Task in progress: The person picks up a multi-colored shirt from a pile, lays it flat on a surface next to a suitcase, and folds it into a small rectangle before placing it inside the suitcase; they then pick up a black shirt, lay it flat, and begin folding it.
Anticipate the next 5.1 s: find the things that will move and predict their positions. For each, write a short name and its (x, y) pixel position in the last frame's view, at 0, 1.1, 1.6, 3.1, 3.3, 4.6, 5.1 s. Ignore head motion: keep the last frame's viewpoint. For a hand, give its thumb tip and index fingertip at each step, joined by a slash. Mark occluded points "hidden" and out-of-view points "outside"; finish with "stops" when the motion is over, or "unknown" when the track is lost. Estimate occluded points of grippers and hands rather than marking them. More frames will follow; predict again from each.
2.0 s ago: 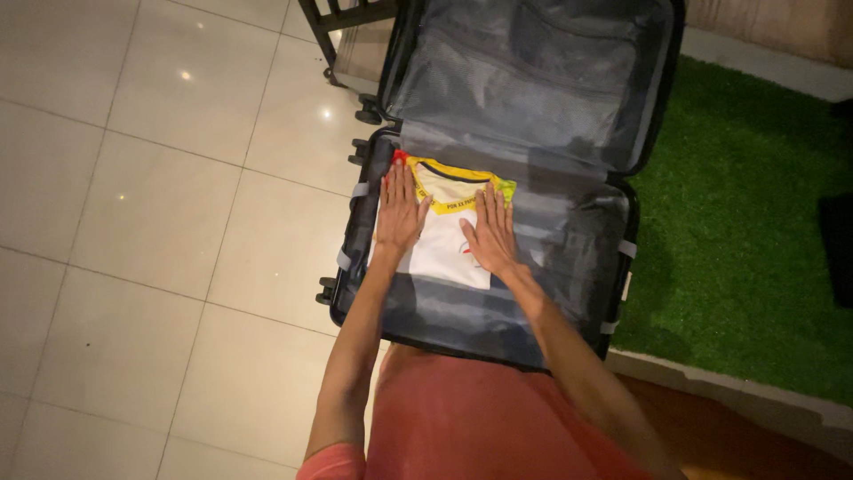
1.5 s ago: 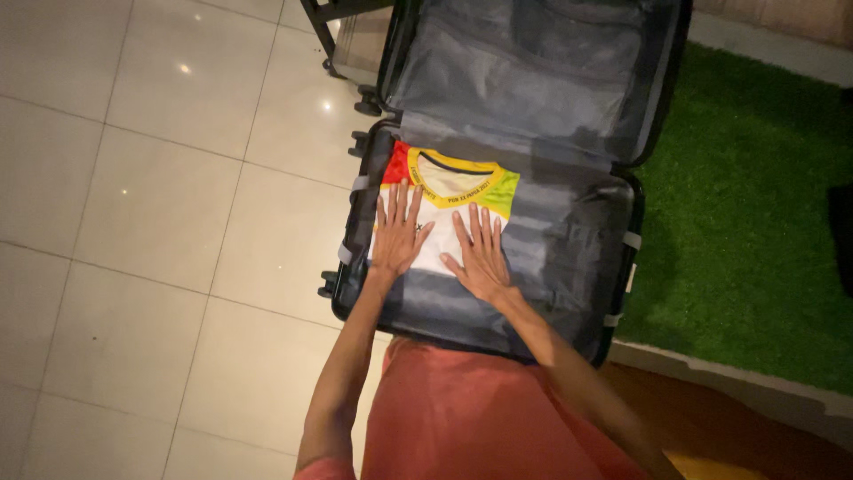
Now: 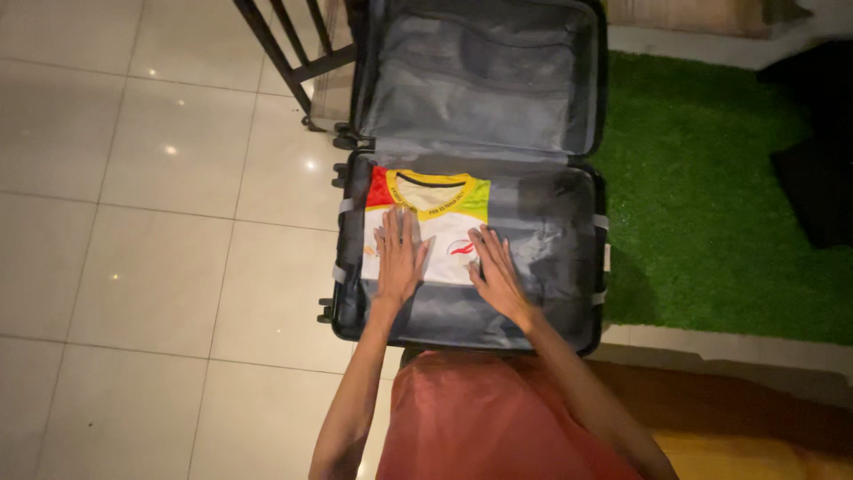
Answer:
left hand: (429, 244)/(405, 211) (753, 255)/(744, 233) (805, 247)/(804, 234) outside outside outside outside
right hand: (471, 267)/(474, 232) (740, 268)/(737, 250) (818, 277)/(818, 260) outside outside outside outside

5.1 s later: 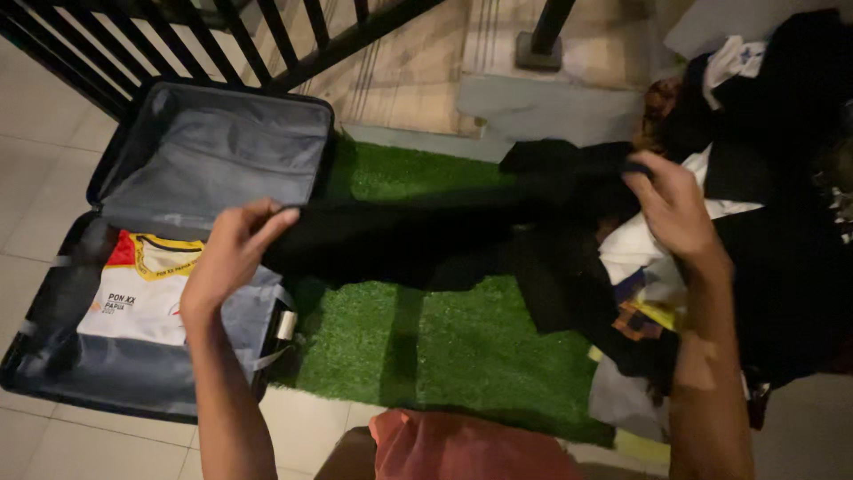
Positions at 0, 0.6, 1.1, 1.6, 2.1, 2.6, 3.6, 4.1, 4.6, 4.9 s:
black T-shirt: (433, 237) (433, 210) (453, 254) (461, 280) (445, 282) (447, 300) (449, 276) (441, 279) (445, 273) (441, 267)
left hand: (289, 211)/(271, 224) (225, 98)/(219, 85) (380, 174)/(368, 155) (391, 335)/(381, 329) (348, 348)/(345, 353) (337, 392)/(320, 405) (398, 228)/(385, 209) (377, 221)/(356, 205) (417, 203)/(403, 179) (416, 202)/(400, 177)
right hand: (632, 175)/(626, 165) (673, 125)/(694, 101) (553, 187)/(566, 175) (527, 346)/(553, 343) (544, 381)/(564, 377) (545, 408)/(560, 405) (506, 210)/(499, 196) (499, 205)/(504, 193) (477, 200)/(482, 180) (474, 199)/(485, 172)

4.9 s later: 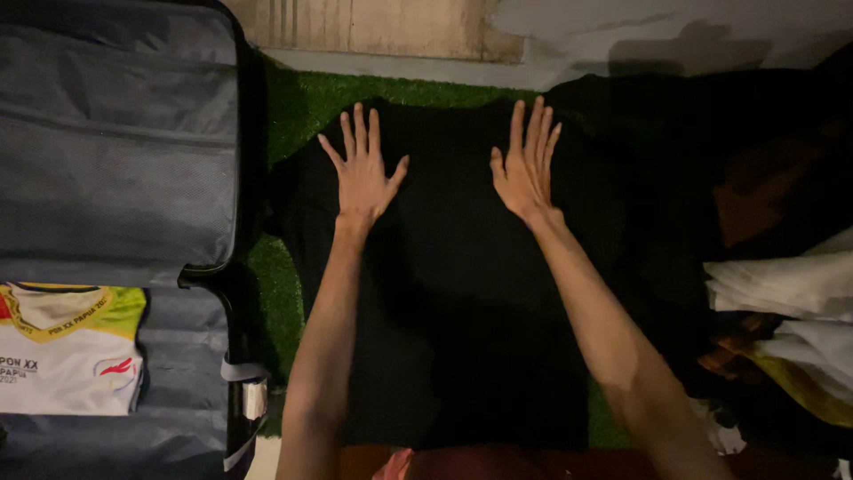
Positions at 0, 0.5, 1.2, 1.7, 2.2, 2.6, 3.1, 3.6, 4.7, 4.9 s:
black T-shirt: (450, 269) (447, 268) (451, 284) (461, 297) (456, 303) (461, 304) (460, 313) (454, 245) (461, 260) (458, 274)
left hand: (402, 157)/(371, 113) (399, 190)/(367, 152) (378, 362)/(346, 333) (343, 436)/(314, 427) (348, 470)/(339, 465) outside (295, 433)/(293, 412) (306, 333)/(293, 320) (305, 371)/(310, 365) (295, 390)/(304, 384)
right hand: (498, 150)/(520, 104) (495, 189)/(519, 151) (513, 363)/(531, 329) (567, 419)/(592, 399) (573, 443)/(580, 417) (589, 453)/(599, 423) (630, 397)/(628, 368) (609, 310)/(618, 299) (601, 353)/(607, 354) (620, 379)/(625, 382)

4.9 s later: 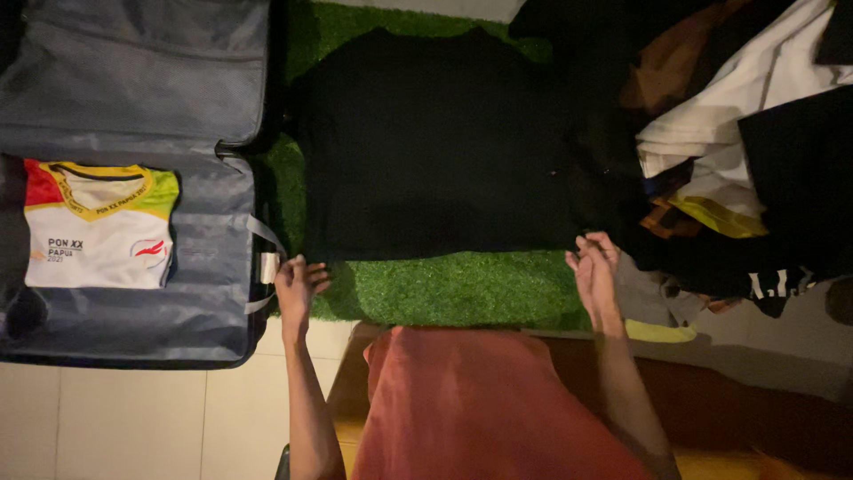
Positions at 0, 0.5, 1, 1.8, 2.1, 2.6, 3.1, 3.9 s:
black T-shirt: (433, 147) (432, 167) (431, 167) (425, 162) (431, 162) (433, 157) (439, 148) (451, 142)
left hand: (299, 258)/(308, 261) (307, 295)/(305, 303) (325, 277)/(308, 278) (348, 218)/(346, 202) (345, 210)/(343, 207) (364, 193)/(355, 172) (498, 152)/(494, 120) (564, 138)/(557, 104)
right hand: (582, 240)/(587, 241) (571, 267)/(577, 268) (555, 241)/(567, 222) (529, 209)/(527, 188) (533, 194)/(535, 193) (585, 139)/(586, 130) (613, 83)/(618, 82) (656, 62)/(660, 31)

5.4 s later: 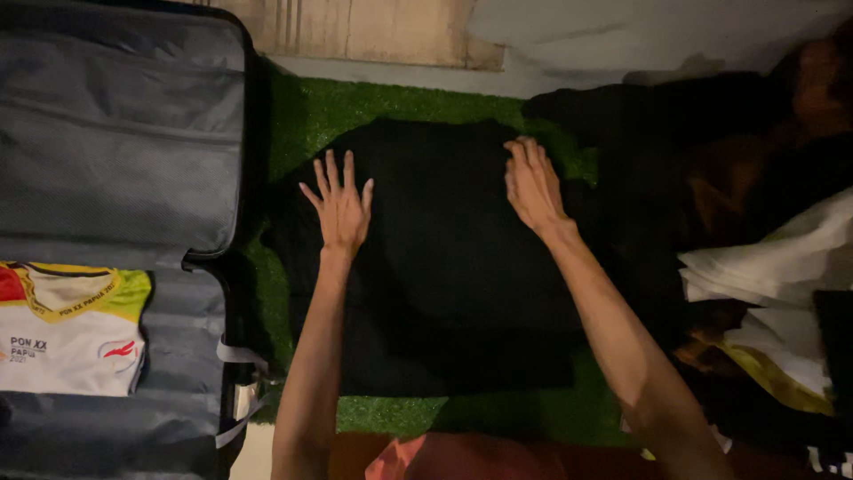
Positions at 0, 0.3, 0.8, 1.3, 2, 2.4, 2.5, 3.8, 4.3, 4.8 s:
black T-shirt: (437, 256) (440, 250) (441, 258) (439, 272) (437, 279) (434, 273) (436, 274) (423, 263) (424, 272) (461, 262)
left hand: (366, 180)/(344, 153) (360, 177)/(335, 148) (370, 304)/(345, 275) (383, 335)/(385, 318) (365, 328)/(363, 311) (319, 320)/(321, 296) (312, 315)/(312, 298) (312, 358)/(283, 347) (338, 375)/(322, 361) (415, 353)/(410, 342)
right hand: (519, 169)/(516, 141) (503, 157)/(517, 121) (522, 315)/(531, 286) (499, 333)/(495, 315) (505, 322)/(512, 305) (546, 321)/(543, 295) (546, 318)/(547, 295) (280, 219)/(291, 201) (351, 182)/(363, 161) (469, 186)/(468, 173)

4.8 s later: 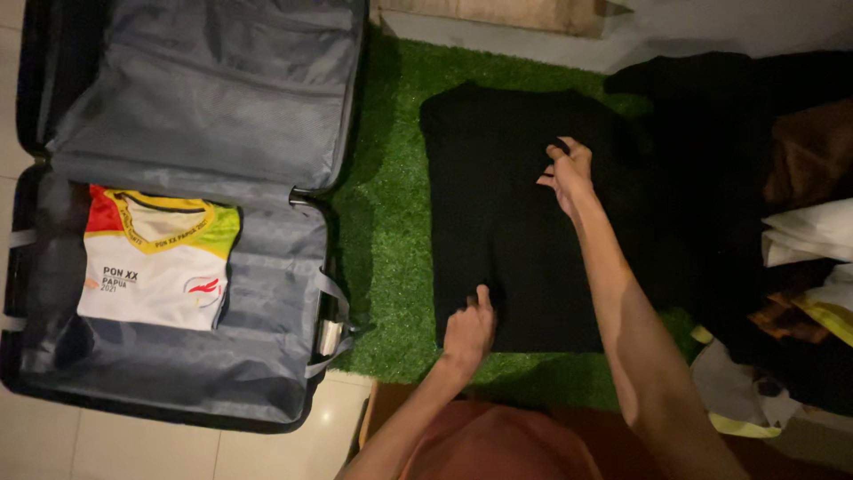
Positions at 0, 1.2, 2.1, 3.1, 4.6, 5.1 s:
left hand: (484, 308)/(479, 297) (425, 126)/(445, 102) (445, 103)/(432, 88) (462, 246)/(444, 247) (488, 333)/(491, 319) (495, 343)/(495, 324)
right hand: (549, 148)/(547, 138) (570, 154)/(572, 154) (580, 171)/(593, 149) (542, 248)/(550, 248) (518, 309)/(512, 310) (502, 274)/(505, 265)

